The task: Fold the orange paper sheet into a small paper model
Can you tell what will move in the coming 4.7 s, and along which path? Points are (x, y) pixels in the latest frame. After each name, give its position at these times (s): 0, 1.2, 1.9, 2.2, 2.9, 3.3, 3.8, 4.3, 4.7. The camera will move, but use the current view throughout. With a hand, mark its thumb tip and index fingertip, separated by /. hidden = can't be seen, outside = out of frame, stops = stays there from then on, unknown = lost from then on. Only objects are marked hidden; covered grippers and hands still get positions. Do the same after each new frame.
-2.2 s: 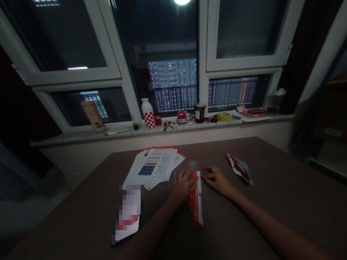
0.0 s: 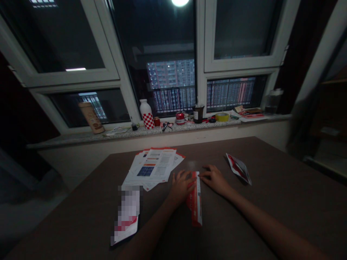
orange and white folded paper: (195, 196) (196, 196) (195, 188) (195, 188) (195, 187) (196, 183) (196, 184) (195, 183) (195, 180)
right hand: (202, 178)/(199, 176) (200, 188)/(198, 178) (200, 182)/(197, 174) (199, 186)/(196, 175) (199, 191)/(197, 174) (199, 190)/(198, 174) (199, 198)/(199, 174) (199, 197)/(198, 174) (199, 193)/(198, 176)

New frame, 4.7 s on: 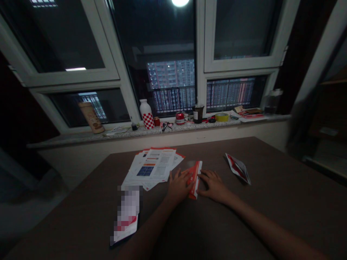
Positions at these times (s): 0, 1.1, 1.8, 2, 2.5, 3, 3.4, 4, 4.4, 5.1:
orange and white folded paper: (195, 180) (194, 179) (194, 184) (195, 184) (195, 185) (195, 193) stops
right hand: (198, 193)/(197, 175) (198, 189)/(197, 177) (200, 185)/(198, 182) (200, 182)/(199, 183) (201, 180)/(197, 176) (200, 181)/(198, 180) (201, 178)/(197, 173) (200, 177)/(197, 169) stops

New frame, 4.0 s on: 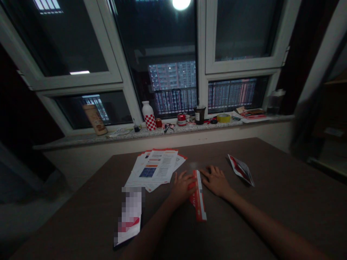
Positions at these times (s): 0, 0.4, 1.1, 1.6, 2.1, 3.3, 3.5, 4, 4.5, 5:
orange and white folded paper: (198, 194) (198, 194) (198, 194) (197, 192) (196, 188) (194, 184) (194, 184) (197, 183) (201, 178) (199, 178)
left hand: (197, 188)/(198, 180) (197, 188)/(197, 180) (196, 187)/(198, 180) (196, 185)/(196, 178) (195, 182)/(196, 175) (191, 177)/(188, 171) (190, 178)/(186, 172) (191, 177)/(188, 173) (197, 178)/(200, 174) (202, 182)/(199, 176)
right hand: (203, 178)/(200, 170) (204, 180)/(200, 171) (203, 177)/(201, 170) (201, 188)/(200, 174) (201, 193)/(199, 177) (202, 198)/(198, 183) (201, 196)/(198, 182) (202, 181)/(202, 180) (203, 177)/(205, 176) (202, 178)/(202, 175)

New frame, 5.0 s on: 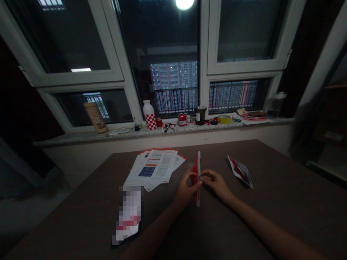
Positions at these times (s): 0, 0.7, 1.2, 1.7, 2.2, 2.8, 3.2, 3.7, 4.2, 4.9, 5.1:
orange and white folded paper: (197, 178) (198, 181) (198, 181) (200, 178) (199, 177) (199, 178) (198, 177) (199, 177) (198, 180) (197, 184) (196, 187)
left hand: (200, 183)/(197, 177) (200, 184)/(197, 179) (199, 182)/(195, 177) (194, 180)/(193, 176) (190, 175)/(191, 175) (186, 175)/(186, 174) (187, 174)/(186, 176) (187, 175)/(187, 174) (186, 176)/(185, 177) (186, 174)/(187, 176) (186, 177)/(187, 179)
right hand: (201, 179)/(200, 176) (202, 177)/(200, 177) (203, 176)/(201, 175) (207, 173)/(205, 173) (210, 176)/(208, 171) (211, 173)/(210, 173) (209, 172)/(210, 175) (208, 176)/(209, 176) (207, 175)/(208, 179) (205, 176)/(204, 180) (205, 178)/(201, 175)

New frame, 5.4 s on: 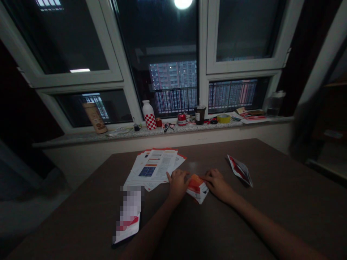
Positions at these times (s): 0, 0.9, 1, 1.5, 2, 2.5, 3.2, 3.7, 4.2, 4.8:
orange and white folded paper: (197, 188) (197, 187) (197, 187) (198, 191) (200, 192) (201, 195) (203, 198) (200, 198) (200, 191) (197, 186)
left hand: (190, 179)/(191, 175) (191, 181)/(194, 173) (191, 182)/(194, 173) (193, 181)/(193, 179) (194, 178)/(193, 179) (195, 179)/(195, 179) (197, 180)/(197, 181) (194, 179)/(195, 179) (192, 178)/(193, 179) (187, 175)/(188, 177)
right hand: (205, 181)/(198, 176) (203, 182)/(198, 176) (203, 183)/(198, 177) (204, 186)/(201, 180) (201, 176)/(201, 179) (200, 176)/(199, 177) (201, 176)/(201, 178) (200, 177)/(198, 179) (202, 175)/(201, 177) (202, 178)/(203, 179)

